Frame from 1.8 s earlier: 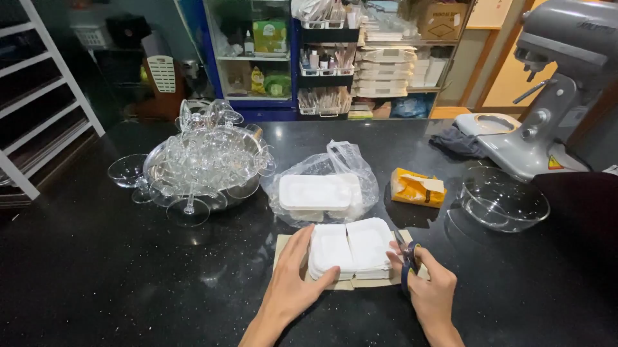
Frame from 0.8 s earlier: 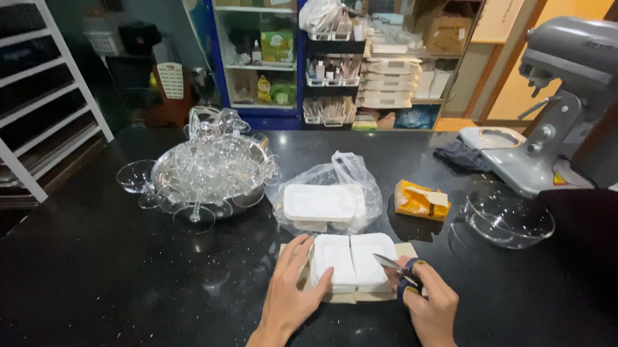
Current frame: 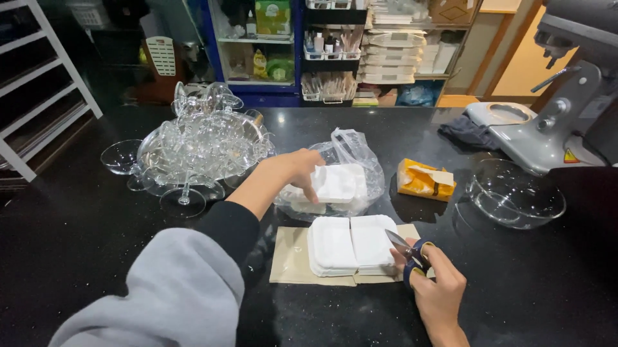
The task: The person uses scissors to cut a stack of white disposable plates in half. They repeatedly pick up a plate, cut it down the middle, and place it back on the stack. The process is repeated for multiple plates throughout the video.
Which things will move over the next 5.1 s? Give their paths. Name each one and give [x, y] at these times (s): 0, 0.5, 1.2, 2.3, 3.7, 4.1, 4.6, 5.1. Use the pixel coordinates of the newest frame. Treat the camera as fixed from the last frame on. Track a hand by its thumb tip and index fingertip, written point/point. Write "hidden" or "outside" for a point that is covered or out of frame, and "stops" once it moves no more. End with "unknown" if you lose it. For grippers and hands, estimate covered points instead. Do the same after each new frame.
blue and yellow scissors: [410, 254] [442, 251] [481, 246] [461, 241] [451, 242] [443, 239] [428, 238] [374, 253]
white paper plate: [333, 182] [336, 173] [411, 227] [392, 228] [382, 232] [374, 232] [355, 186] [373, 171]
left hand: [316, 204]/[321, 165] [324, 208]/[331, 138] [235, 287]/[241, 263] [240, 229]/[250, 223] [283, 252]/[291, 245] [287, 242]/[282, 260] [323, 198]/[295, 179] [339, 182]/[340, 166]
right hand: [404, 258]/[410, 246] [416, 244]/[418, 242] [446, 238]/[458, 244] [427, 235]/[446, 240] [417, 238]/[431, 237] [411, 237]/[429, 234] [408, 227]/[396, 242] [356, 240]/[344, 260]

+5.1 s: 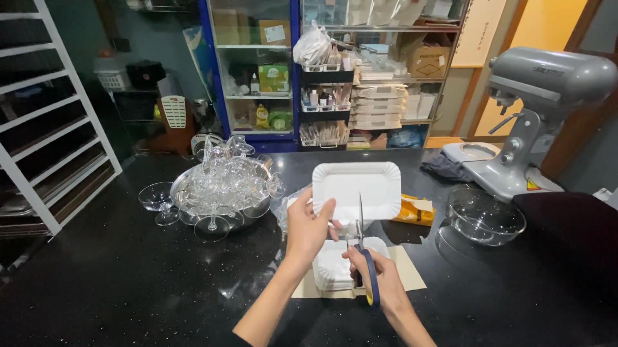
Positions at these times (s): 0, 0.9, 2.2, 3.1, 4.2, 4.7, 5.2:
blue and yellow scissors: [364, 255] [363, 259] [364, 271] [369, 277] [406, 273] [387, 282] [384, 275]
white paper plate: [356, 191] [356, 199] [355, 219] [358, 235] [325, 237] [332, 251] [332, 255]
white paper plate half: hidden hidden hidden [383, 234] [371, 255] stops
left hand: [334, 200]/[334, 190] [334, 209]/[316, 193] [346, 238]/[327, 189] [353, 257]/[322, 203] [332, 248]/[306, 221] [339, 281]/[321, 251] [325, 287]/[339, 273]
right hand: [349, 245]/[342, 264] [348, 249]/[341, 268] [348, 259]/[347, 286] [351, 258]/[350, 285] [390, 267]/[392, 286] [372, 288]/[376, 281] [370, 286]/[375, 269]

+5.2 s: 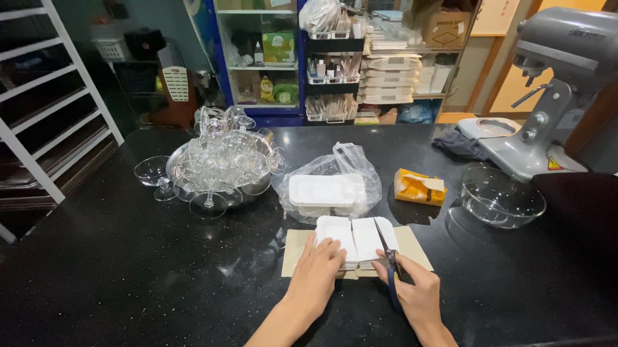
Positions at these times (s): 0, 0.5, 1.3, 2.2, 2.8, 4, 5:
blue and yellow scissors: [389, 260] [385, 259] [426, 250] [422, 251] [434, 229] [366, 234] [371, 237]
white paper plate: [334, 236] [337, 236] [338, 231] [336, 251] stops
white paper plate: [325, 189] [325, 189] [325, 189] [331, 187] [364, 201] [367, 165] [369, 170]
left hand: [326, 269]/[341, 256] [347, 264]/[344, 262] [370, 258]/[369, 255] [315, 204]/[315, 167] [353, 238]/[354, 178] [339, 187]/[319, 179] [341, 193]/[339, 195]
right hand: [373, 270]/[379, 253] [372, 268]/[385, 267] [410, 247]/[406, 243] [405, 249]/[403, 245] [403, 225]/[409, 222] [349, 232]/[340, 243] [358, 230]/[351, 252]

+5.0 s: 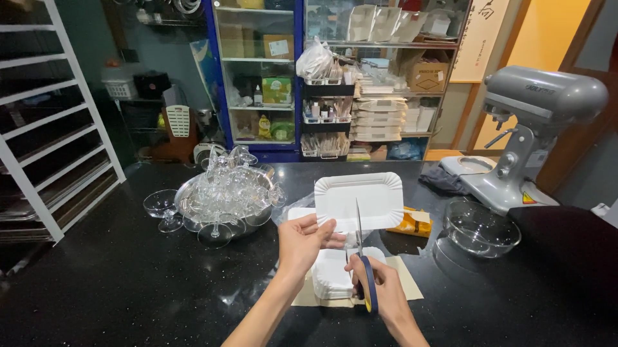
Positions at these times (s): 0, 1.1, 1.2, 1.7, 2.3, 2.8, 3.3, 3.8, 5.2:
blue and yellow scissors: [363, 260] [365, 269] [367, 268] [367, 275] [364, 295] [418, 265] [399, 275] [393, 275] [411, 280]
white paper plate: [359, 201] [359, 221] [363, 226] [349, 234] [336, 254] [335, 264] [333, 266] [331, 265] [324, 267]
white paper plate: [300, 213] [300, 213] [300, 213] [300, 213] [300, 213] [300, 213] [300, 213] [300, 213] [319, 231]
white paper plate half: hidden hidden hidden [373, 231] [362, 267] stops
left hand: [336, 221]/[335, 223] [341, 233]/[344, 247] [344, 238]/[346, 254] [342, 248]/[344, 256] [339, 257]/[336, 271] [322, 258]/[317, 274] [324, 273]/[313, 292] [323, 271]/[315, 292] [323, 237]/[311, 221]
right hand: [351, 254]/[345, 275] [350, 260]/[346, 279] [353, 256]/[347, 277] [350, 265]/[351, 288] [350, 270]/[348, 304] [400, 265]/[403, 260] [383, 274]/[389, 264] [380, 278]/[392, 274] [398, 281]/[399, 277]

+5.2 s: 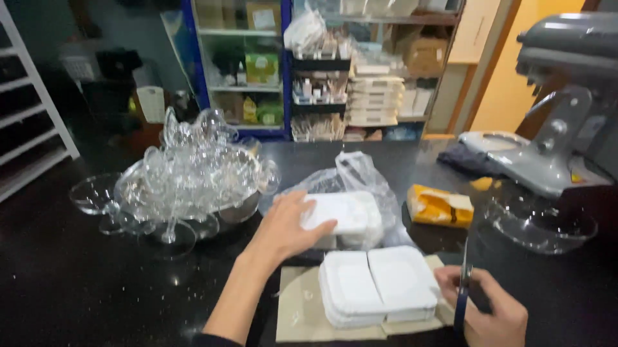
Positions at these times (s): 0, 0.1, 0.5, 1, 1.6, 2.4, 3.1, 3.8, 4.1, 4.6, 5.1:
blue and yellow scissors: [464, 281] [460, 279] [453, 262] [456, 260] [456, 206] [382, 236] [373, 220] [369, 217] [367, 219] [372, 218] [381, 217]
white paper plate: [338, 211] [331, 213] [324, 207] [329, 209] [352, 203] [317, 116] [360, 134] [355, 133] [349, 140] [359, 142] [373, 154]
left hand: [333, 223]/[313, 202] [334, 222]/[316, 198] [329, 211]/[315, 189] [333, 212]/[314, 183] [373, 226]/[349, 165] [298, 147]/[304, 148] [329, 162]/[319, 189] [325, 164]/[304, 193] [333, 171]/[293, 128] [349, 181]/[338, 154] [361, 195]/[351, 170]
right hand: [444, 283]/[444, 278] [437, 276]/[440, 274] [432, 265]/[434, 265] [434, 265]/[436, 265] [418, 202]/[418, 206] [357, 216]/[356, 223] [357, 207]/[348, 225] [352, 211]/[356, 237] [349, 216]/[357, 239] [353, 214]/[357, 233] [360, 209]/[362, 234]

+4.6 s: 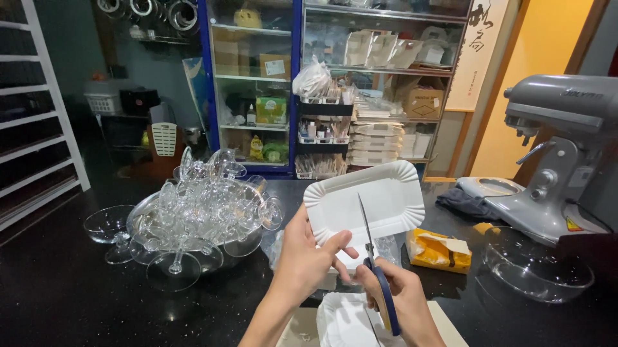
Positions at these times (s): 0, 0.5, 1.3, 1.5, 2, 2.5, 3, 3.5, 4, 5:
blue and yellow scissors: [376, 270] [385, 270] [381, 268] [381, 269] [387, 267] [387, 272] [412, 257] [401, 263] [401, 267] [397, 290]
white paper plate: [364, 203] [377, 218] [367, 223] [367, 228] [371, 232] [328, 259] [355, 314] [355, 335] [354, 338] outside
white paper plate half: hidden hidden hidden hidden hidden [411, 237] [440, 229] [425, 234] [424, 234] [416, 246]
left hand: [353, 232]/[341, 203] [364, 246]/[354, 220] [358, 241]/[344, 191] [340, 236]/[346, 195] [345, 240]/[355, 201] [319, 242]/[325, 217] [340, 290]/[347, 272] outside/[355, 313] outside/[383, 295] [427, 312]/[424, 230]
right hand: [356, 265]/[360, 286] [363, 260]/[366, 288] [363, 268]/[374, 289] [363, 269]/[373, 286] [364, 269]/[385, 293] [366, 276]/[375, 275] [396, 258]/[405, 272] [382, 264]/[392, 273] [380, 267]/[392, 269] [384, 280]/[393, 272]

